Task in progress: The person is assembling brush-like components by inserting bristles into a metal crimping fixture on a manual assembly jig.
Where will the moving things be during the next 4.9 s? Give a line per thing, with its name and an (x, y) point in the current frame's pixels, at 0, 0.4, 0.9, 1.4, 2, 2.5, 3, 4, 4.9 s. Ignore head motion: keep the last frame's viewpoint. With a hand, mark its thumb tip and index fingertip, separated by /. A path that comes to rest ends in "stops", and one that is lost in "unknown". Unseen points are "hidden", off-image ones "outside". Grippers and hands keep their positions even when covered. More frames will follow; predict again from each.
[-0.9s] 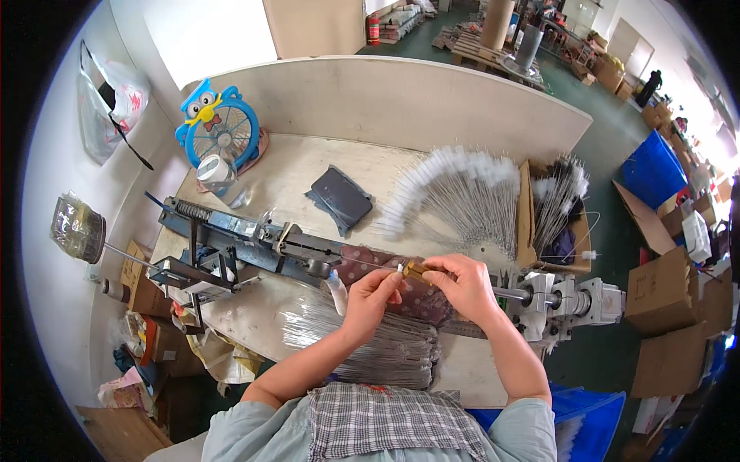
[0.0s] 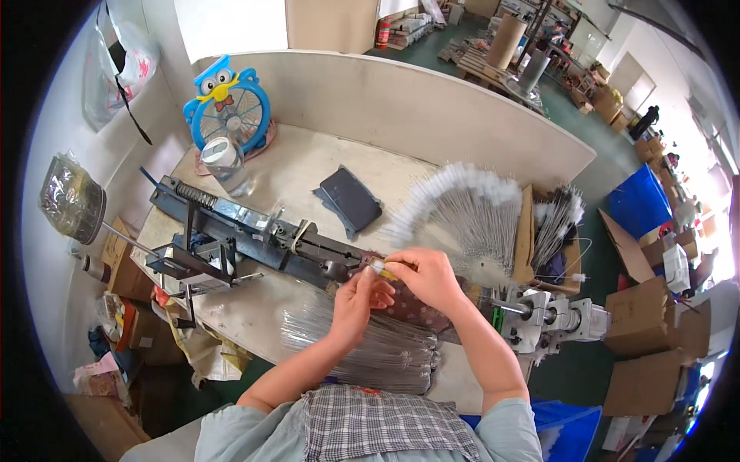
wire brush with white bristles: (378, 267) (373, 266) (377, 266) (377, 268) (383, 267) (378, 266) (381, 268) (398, 315) (398, 315)
left hand: (370, 269)/(386, 278) (354, 268)/(372, 266) (377, 272)/(379, 267) (374, 275)/(376, 270) (368, 270)/(375, 269) (371, 272)/(376, 270) (378, 274)/(376, 269) (368, 292)/(372, 284) (219, 307)/(228, 302)
right hand: (394, 266)/(394, 262) (377, 275)/(385, 256) (399, 281)/(398, 268) (393, 280)/(389, 267) (392, 279)/(397, 261) (390, 280)/(388, 264) (396, 281)/(395, 265) (623, 414)/(607, 411) (653, 427)/outside

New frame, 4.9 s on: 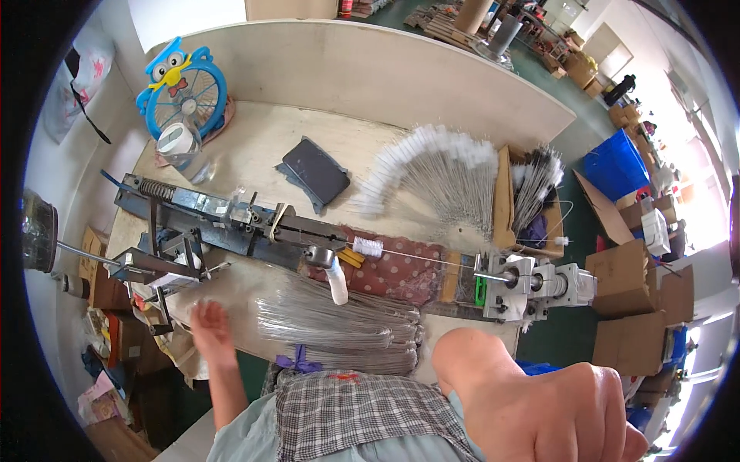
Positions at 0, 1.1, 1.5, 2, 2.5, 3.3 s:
wire brush with white bristles: (368, 247) (368, 247) (368, 247) (368, 247) (368, 211) (381, 210)
thin bare metal wire: hidden hidden hidden (389, 308) (393, 304) (395, 267)
white clamp lever handle: (336, 283) (317, 279) (300, 278) stops
left hand: (191, 308)/(200, 301) (273, 286)/(282, 293) (357, 312)/(360, 306) (368, 311)/(369, 308) (385, 308)/(387, 302) (427, 274)/(422, 274)
right hand: (664, 428)/outside outside (397, 415)/(389, 424) (422, 300)/(422, 307) (438, 249)/(436, 244) (467, 275)/(467, 265)

